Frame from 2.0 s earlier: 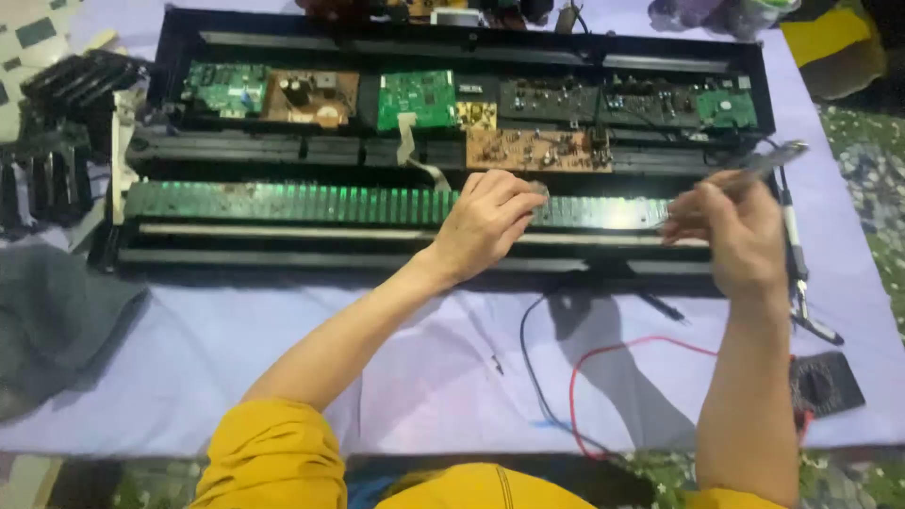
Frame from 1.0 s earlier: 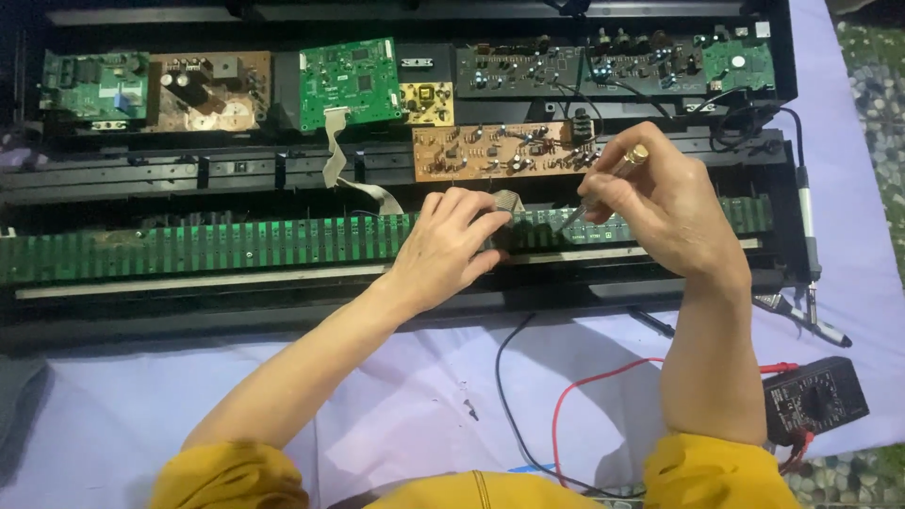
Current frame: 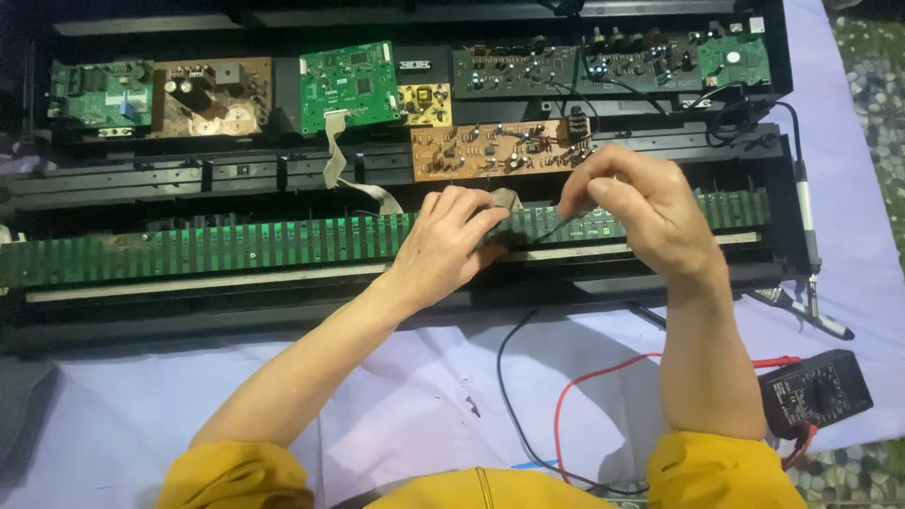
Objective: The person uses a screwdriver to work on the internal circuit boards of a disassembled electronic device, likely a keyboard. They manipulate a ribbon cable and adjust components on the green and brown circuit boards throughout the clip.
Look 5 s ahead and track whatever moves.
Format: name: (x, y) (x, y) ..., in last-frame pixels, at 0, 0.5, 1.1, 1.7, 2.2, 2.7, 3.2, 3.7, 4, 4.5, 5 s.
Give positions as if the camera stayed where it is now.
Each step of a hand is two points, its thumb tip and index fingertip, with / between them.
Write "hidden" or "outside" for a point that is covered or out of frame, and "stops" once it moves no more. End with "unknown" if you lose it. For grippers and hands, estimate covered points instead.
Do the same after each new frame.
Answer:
slim clear-handled screwdriver: (573, 215) (562, 225) (571, 212) (589, 205) (562, 229) (578, 221) (577, 217) (581, 212) (697, 192) (681, 191) (681, 191)
right hand: (584, 183)/(558, 198) (590, 160)/(601, 216) (589, 153)/(564, 168) (611, 144)/(575, 170) (581, 221)/(559, 220) (606, 216)/(574, 203) (593, 201)/(575, 204) (596, 194)/(598, 189) (727, 162)/(727, 162) (695, 164)/(694, 167) (697, 161)/(697, 165)

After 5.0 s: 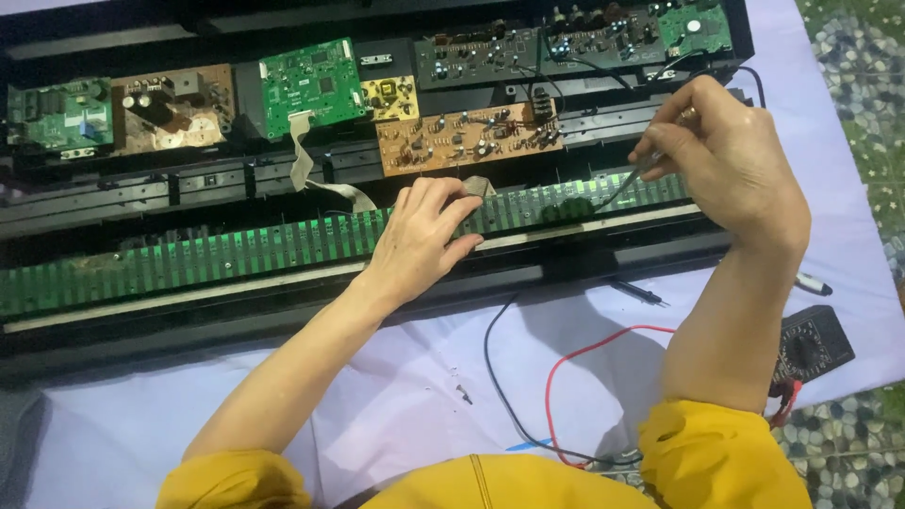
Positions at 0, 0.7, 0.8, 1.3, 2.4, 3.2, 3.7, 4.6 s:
slim clear-handled screwdriver: (648, 161) (648, 159) (647, 159) (665, 169) (638, 178) (649, 174) (649, 178) (514, 197)
left hand: (479, 239)/(475, 202) (478, 239)/(474, 201) (478, 238)/(474, 201) (478, 238)/(474, 201) (478, 237)/(478, 202) (477, 239)/(473, 202) (474, 239)/(474, 201) (329, 287)/(311, 252)
right hand: (660, 130)/(661, 134) (660, 120)/(662, 128) (654, 117)/(659, 126) (697, 121)/(684, 152) (664, 114)/(648, 138) (670, 142)/(680, 135) (671, 146)/(674, 143) (495, 149)/(490, 134)

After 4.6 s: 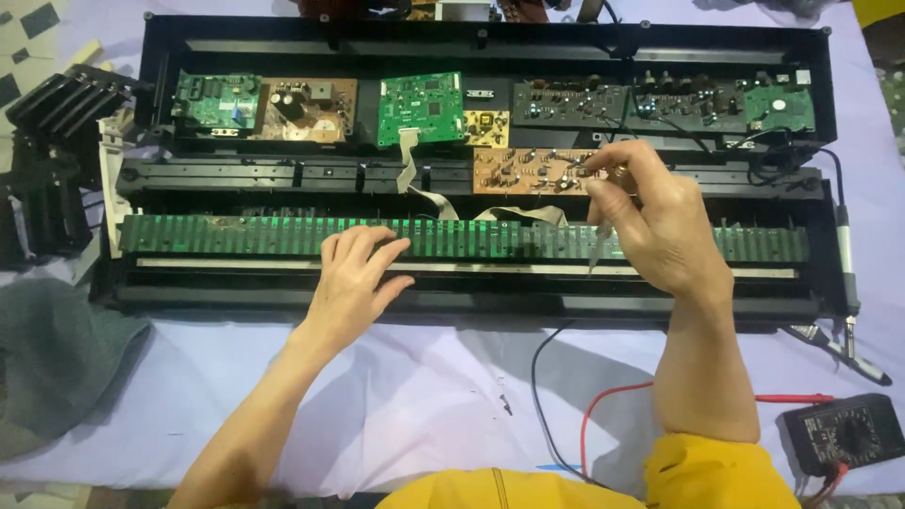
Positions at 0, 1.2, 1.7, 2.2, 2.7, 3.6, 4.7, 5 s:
slim clear-handled screwdriver: (602, 226) (547, 208) (538, 208) (536, 208) (511, 200) (491, 224) (507, 203) (511, 203)
left hand: (408, 279)/(404, 245) (452, 260)/(447, 232) (451, 259)/(446, 234) (450, 258)/(446, 234) (456, 260)/(450, 235) (499, 232)/(488, 226) (498, 234)/(497, 226) (498, 235)/(497, 227)
right hand: (594, 183)/(591, 170) (559, 185)/(560, 180) (549, 181)/(554, 177) (545, 180)/(550, 176) (503, 180)/(491, 161) (489, 176)/(521, 227) (499, 170)/(509, 173) (509, 167)/(514, 164)

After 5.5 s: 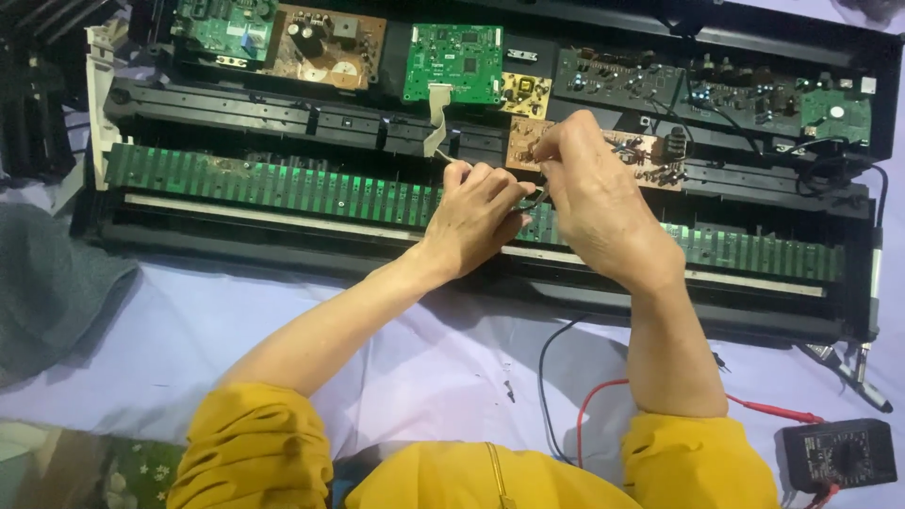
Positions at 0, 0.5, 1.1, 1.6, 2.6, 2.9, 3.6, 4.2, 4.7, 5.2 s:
slim clear-handled screwdriver: (543, 191) (535, 200) (545, 191) (553, 184) (558, 182) (559, 182) (553, 180) (557, 176) (557, 170) (563, 175)
right hand: (548, 163)/(539, 156) (576, 122)/(547, 185) (567, 118)/(550, 122) (553, 125)/(571, 128) (564, 160)/(554, 147) (587, 184)/(534, 153) (556, 165)/(555, 162) (552, 147)/(569, 134) (546, 152)/(570, 140) (562, 162)/(570, 140)

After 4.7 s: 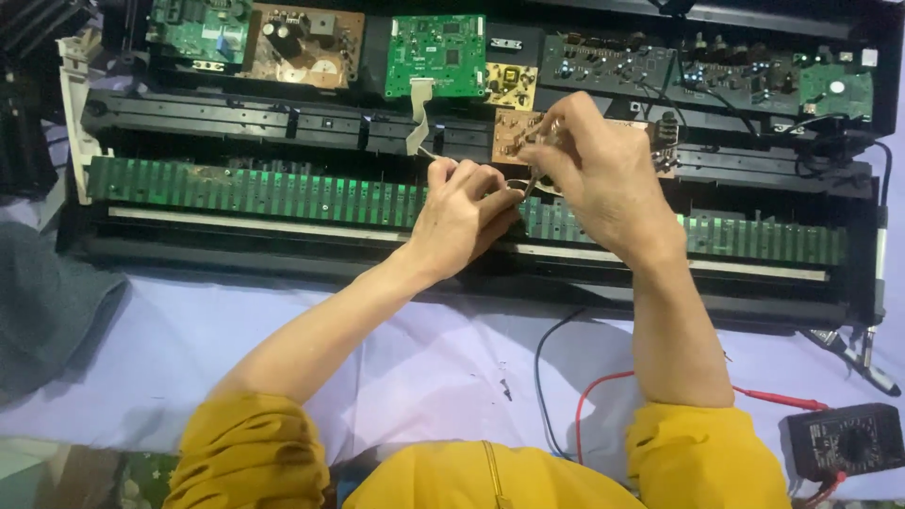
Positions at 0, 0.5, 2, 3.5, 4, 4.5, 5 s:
slim clear-handled screwdriver: (540, 164) (547, 169) (465, 187) (549, 100) (561, 101) (618, 172) (635, 199)
left hand: (517, 205)/(522, 193) (518, 204)/(520, 194) (303, 194)/(300, 194) (346, 199)/(343, 196) (508, 154)/(501, 136) (535, 198)/(532, 191) (541, 210)/(537, 203)
right hand: (528, 146)/(551, 132) (545, 156)/(552, 132) (477, 177)/(464, 172) (555, 74)/(550, 73) (570, 66)/(564, 68) (625, 138)/(620, 137) (651, 166)/(641, 166)

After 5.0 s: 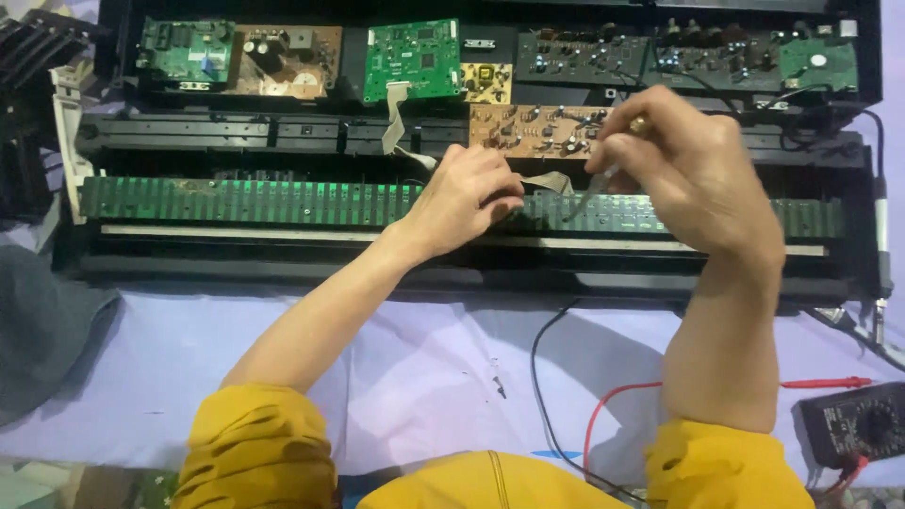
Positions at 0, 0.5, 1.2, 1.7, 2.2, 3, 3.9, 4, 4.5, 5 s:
slim clear-handled screwdriver: (602, 175) (545, 161) (532, 166) (532, 166) (497, 184) (498, 170) (497, 168) (496, 168) (490, 165) (490, 183)
left hand: (521, 201)/(515, 194) (488, 176)/(492, 176) (489, 188)/(491, 186) (485, 188)/(490, 188) (497, 191)/(489, 189) (497, 185)/(499, 189) (498, 189)/(497, 191) (497, 190)/(498, 193) (499, 193)/(496, 197) (498, 190)/(505, 196)
right hand: (614, 140)/(604, 141) (564, 135)/(556, 137) (549, 141)/(544, 140) (549, 140)/(544, 140) (536, 103)/(506, 156) (510, 96)/(500, 118) (485, 135)/(487, 130) (489, 124)/(485, 122) (488, 119)/(468, 122) (515, 94)/(505, 115)

